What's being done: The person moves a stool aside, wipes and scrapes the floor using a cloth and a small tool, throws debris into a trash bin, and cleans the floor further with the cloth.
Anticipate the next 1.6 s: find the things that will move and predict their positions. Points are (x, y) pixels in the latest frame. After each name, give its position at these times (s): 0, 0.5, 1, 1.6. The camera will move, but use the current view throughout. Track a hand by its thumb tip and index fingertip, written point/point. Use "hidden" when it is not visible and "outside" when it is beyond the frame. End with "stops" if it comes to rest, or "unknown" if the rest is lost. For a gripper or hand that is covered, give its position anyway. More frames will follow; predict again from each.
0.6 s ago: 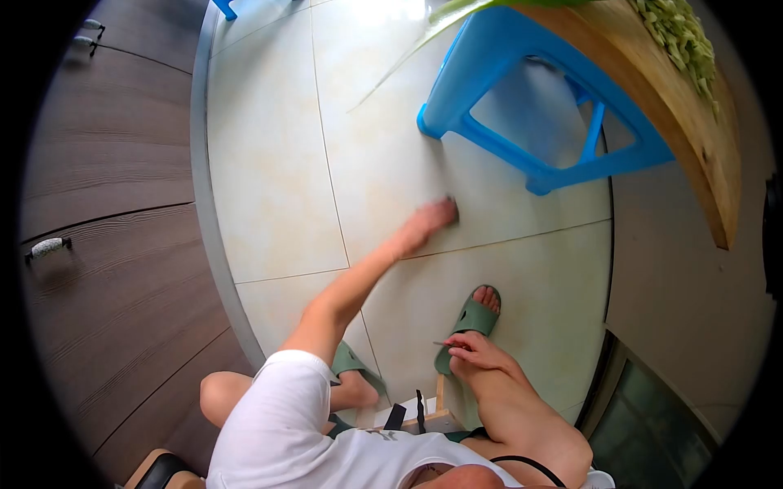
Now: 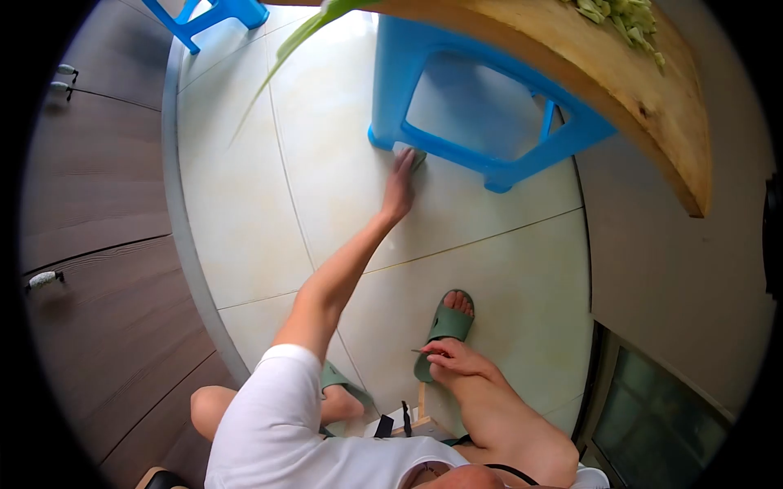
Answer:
small green cloth: (417, 160) (476, 193) (401, 348) (425, 292)
small thin scraping tool: (420, 351) (425, 350) (421, 352) (448, 326)
left hand: (404, 181)/(414, 154) (453, 202)/(478, 197) (389, 352)/(405, 350) (402, 303)/(422, 292)
right hand: (429, 359)/(423, 352) (433, 357)/(427, 350) (432, 357)/(426, 351) (448, 331)/(442, 327)

